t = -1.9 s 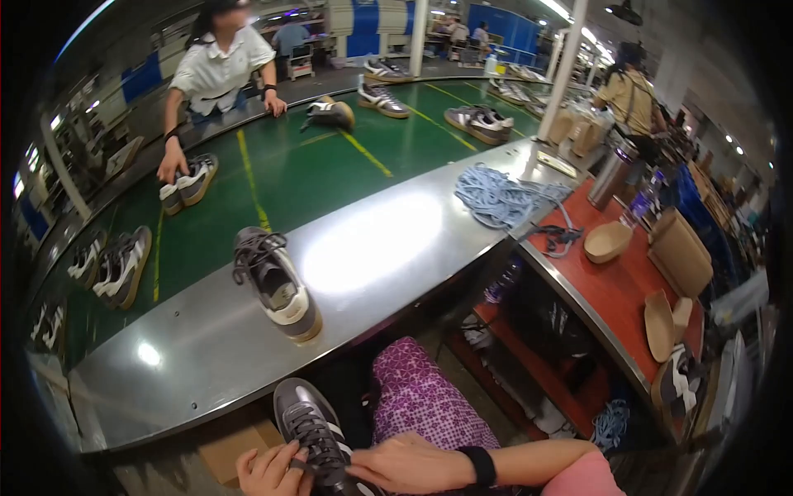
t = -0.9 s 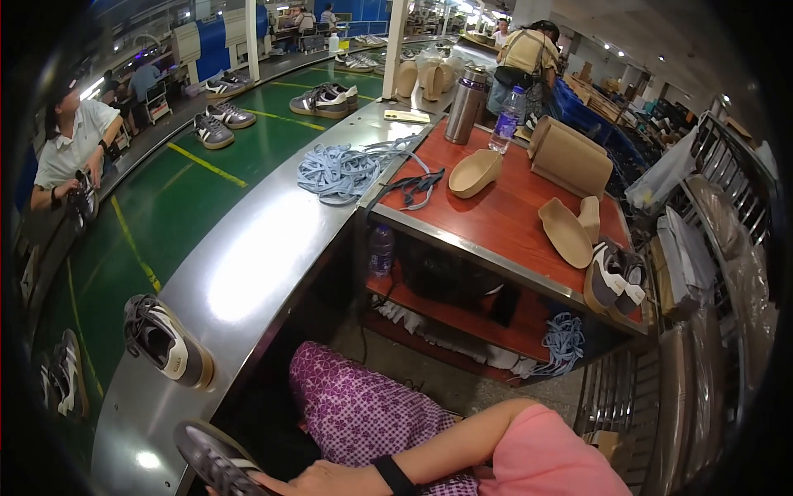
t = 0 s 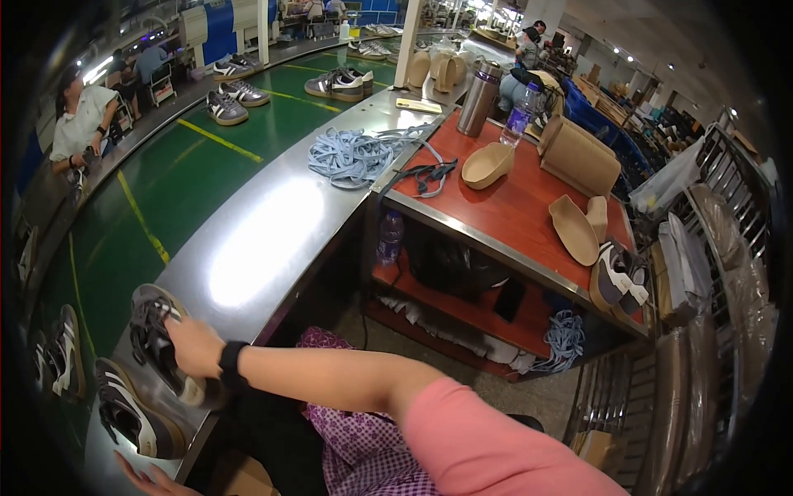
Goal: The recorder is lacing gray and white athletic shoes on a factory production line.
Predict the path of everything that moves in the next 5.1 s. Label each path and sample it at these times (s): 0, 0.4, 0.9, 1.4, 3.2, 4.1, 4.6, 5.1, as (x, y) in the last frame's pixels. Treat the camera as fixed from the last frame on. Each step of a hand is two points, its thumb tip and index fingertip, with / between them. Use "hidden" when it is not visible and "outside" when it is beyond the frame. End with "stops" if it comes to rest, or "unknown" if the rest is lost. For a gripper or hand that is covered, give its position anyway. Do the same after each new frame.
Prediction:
gray and white sneaker: (167, 345) (249, 445) (294, 463) (269, 473) stops
left hand: (147, 468)/(119, 462) (286, 481)/(257, 457) outside/(291, 475) outside/(273, 489) outside outside outside outside
right hand: (179, 353)/(167, 332) (301, 472)/(259, 423) (350, 489)/(307, 448) (319, 489)/(289, 473) (297, 466)/(281, 467) (300, 474)/(295, 464) (294, 466)/(276, 449) outside

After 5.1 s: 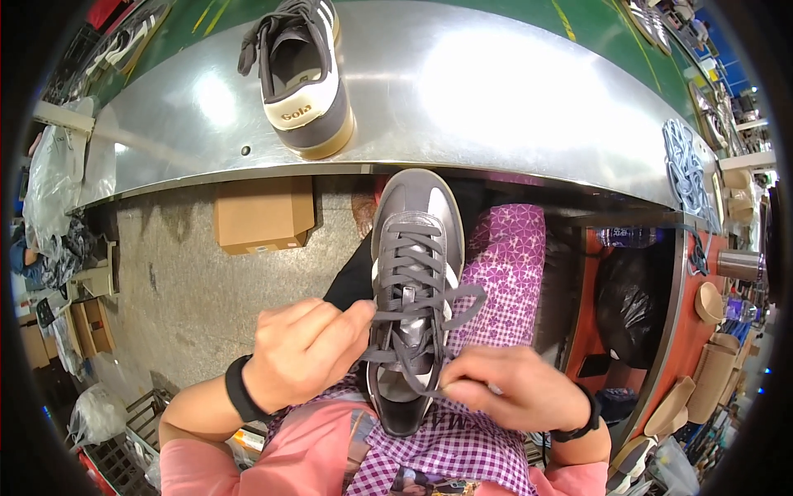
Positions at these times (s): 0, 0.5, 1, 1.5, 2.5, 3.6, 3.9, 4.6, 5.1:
gray and white sneaker: (413, 298) (412, 294) (413, 297) (414, 296) (422, 295) (446, 264) (441, 256) (444, 238) (445, 239)
left hand: (353, 323)/(367, 304) (367, 428)/(361, 416) (383, 430)/(359, 416) (339, 364)/(325, 332) (378, 347)/(393, 327) (460, 393)/(434, 374) (453, 321)/(467, 296) (462, 323)/(479, 282) (473, 357)/(457, 338)
right hand: (445, 408)/(447, 388) (451, 444)/(451, 420) (452, 339)/(459, 318) (477, 351)/(472, 347) (422, 371)/(427, 345) (495, 429)/(491, 398) (509, 336)/(515, 334) (481, 398)/(478, 390) (517, 327)/(516, 320)

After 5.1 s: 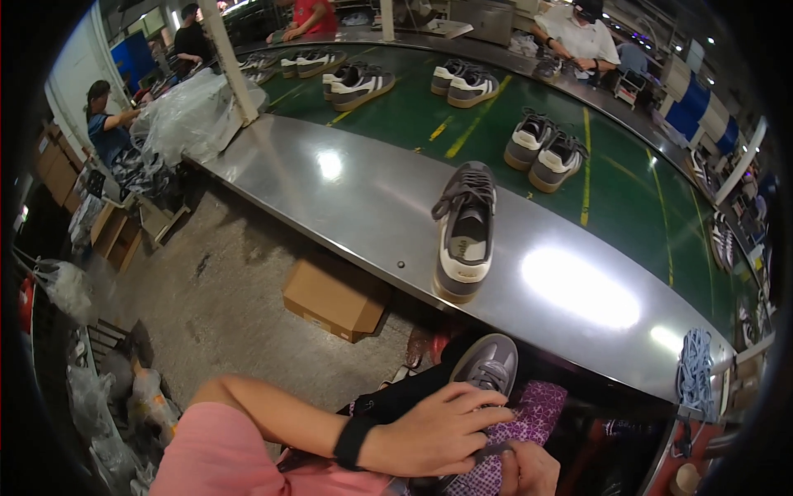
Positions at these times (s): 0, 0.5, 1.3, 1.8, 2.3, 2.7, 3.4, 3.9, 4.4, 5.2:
gray and white sneaker: (466, 229) (473, 210) (526, 259) (653, 221) stops
gray and white sneaker: (483, 382) (462, 411) (564, 306) (672, 241) stops
gray and white sneaker: (528, 140) (528, 140) (528, 140) (528, 140) (543, 133) (534, 179) (500, 265) (440, 406) (441, 410) (446, 405)
gray and white sneaker: (558, 161) (558, 161) (558, 161) (558, 161) (569, 167) (572, 212) (564, 282) stops
left hand: (468, 464)/(463, 447) (474, 285)/(490, 241) (478, 357)/(495, 322) (624, 209)/(642, 172) (545, 182)/(547, 155) (558, 234)/(547, 200) (481, 273)/(492, 225) (387, 443)/(418, 380) (413, 426)/(427, 366) (431, 402)/(422, 391)
right hand: (509, 453)/(510, 449) (456, 456)/(494, 418) (610, 327)/(628, 317) (620, 332)/(636, 321) unknown

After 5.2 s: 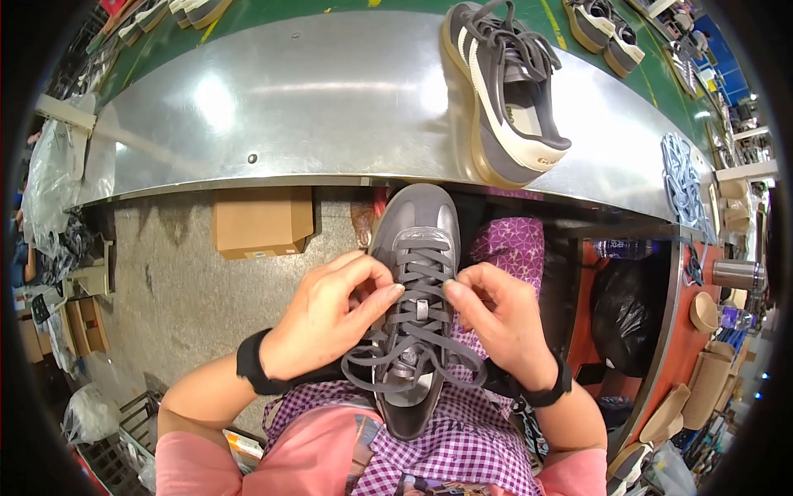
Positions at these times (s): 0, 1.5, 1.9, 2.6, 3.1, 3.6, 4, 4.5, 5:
gray and white sneaker: (415, 308) (413, 308) (415, 308) (411, 309) (413, 310) (408, 316) (418, 304) (408, 304) (405, 292)
left hand: (398, 306)/(381, 297) (358, 439)/(346, 424) (322, 452)/(334, 440) (428, 396)/(417, 375) (367, 354)/(365, 338) (395, 364)/(389, 321) (453, 466)/(443, 448) (351, 333)/(370, 308) (384, 365)/(389, 345)
right hand: (446, 295)/(460, 297) (476, 423)/(479, 410) (520, 420)/(498, 418) (494, 363)/(477, 373) (457, 419)/(462, 414) (710, 419)/(691, 426) (512, 422)/(565, 332) (442, 367)/(460, 360) (444, 372)/(452, 360)

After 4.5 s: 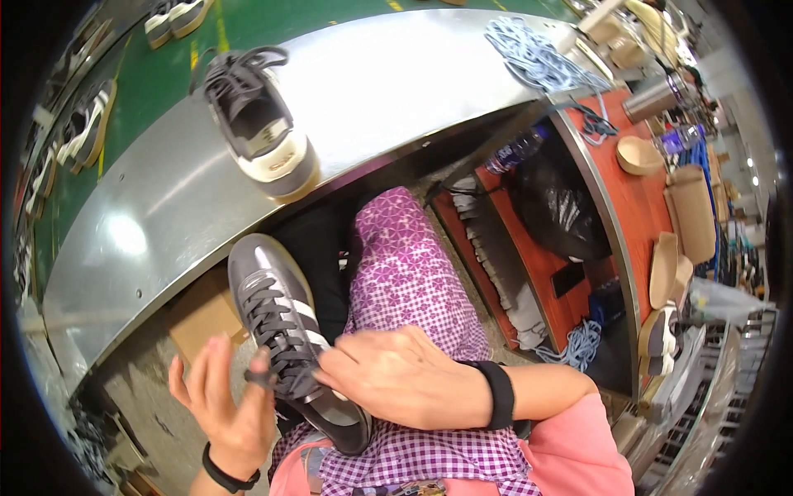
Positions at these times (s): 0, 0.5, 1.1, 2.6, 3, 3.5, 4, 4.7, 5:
gray and white sneaker: (291, 341) (281, 333) (283, 340) (146, 200) stops
gray and white sneaker: (256, 124) (256, 124) (256, 124) (303, 337) (286, 341) (294, 341) (288, 340) stops
left hand: (263, 386)/(257, 362) (302, 400)/(291, 383) (317, 408)/(242, 332) (328, 393)/(269, 329) (323, 424)/(303, 408) (276, 341)/(261, 341) (290, 362)/(266, 361) (285, 381)/(269, 365) (277, 380)/(270, 371)
right hand: (327, 384)/(340, 371) (330, 388)/(330, 375) (337, 400)/(319, 328) (349, 387)/(331, 320) (346, 404)/(317, 355) (304, 328)/(316, 317) (321, 350)/(327, 331) (318, 346)/(330, 334) (323, 336)/(323, 335)

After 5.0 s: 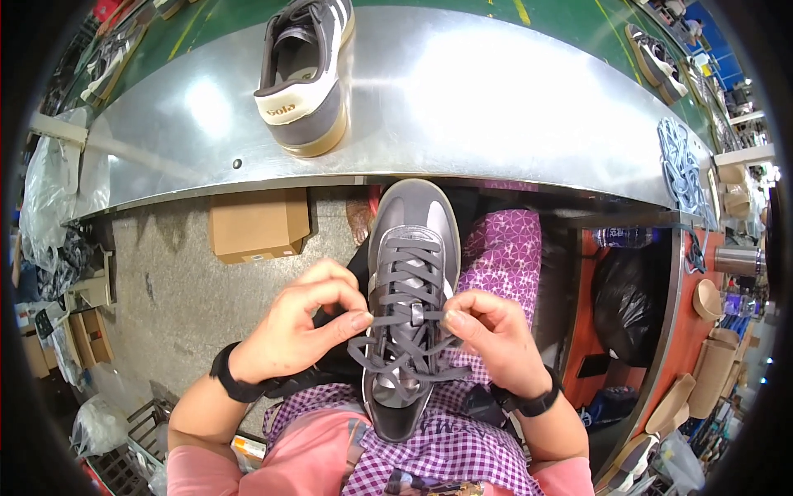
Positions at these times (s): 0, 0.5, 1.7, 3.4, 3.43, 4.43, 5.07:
gray and white sneaker: (409, 306) (413, 309) (424, 312) (409, 311) (405, 310) (414, 308) (415, 311)
left hand: (371, 341)/(365, 327) (325, 401)/(312, 399) outside (359, 354)/(372, 325) (355, 357)/(369, 329) (409, 428)/(422, 416) (373, 347)/(397, 337)
right hand: (452, 321)/(444, 317) (519, 373)/(501, 378) (494, 426)/(482, 417) (422, 399)/(417, 383) (432, 424)/(423, 409) (468, 390)/(454, 390) (426, 409)/(437, 402)

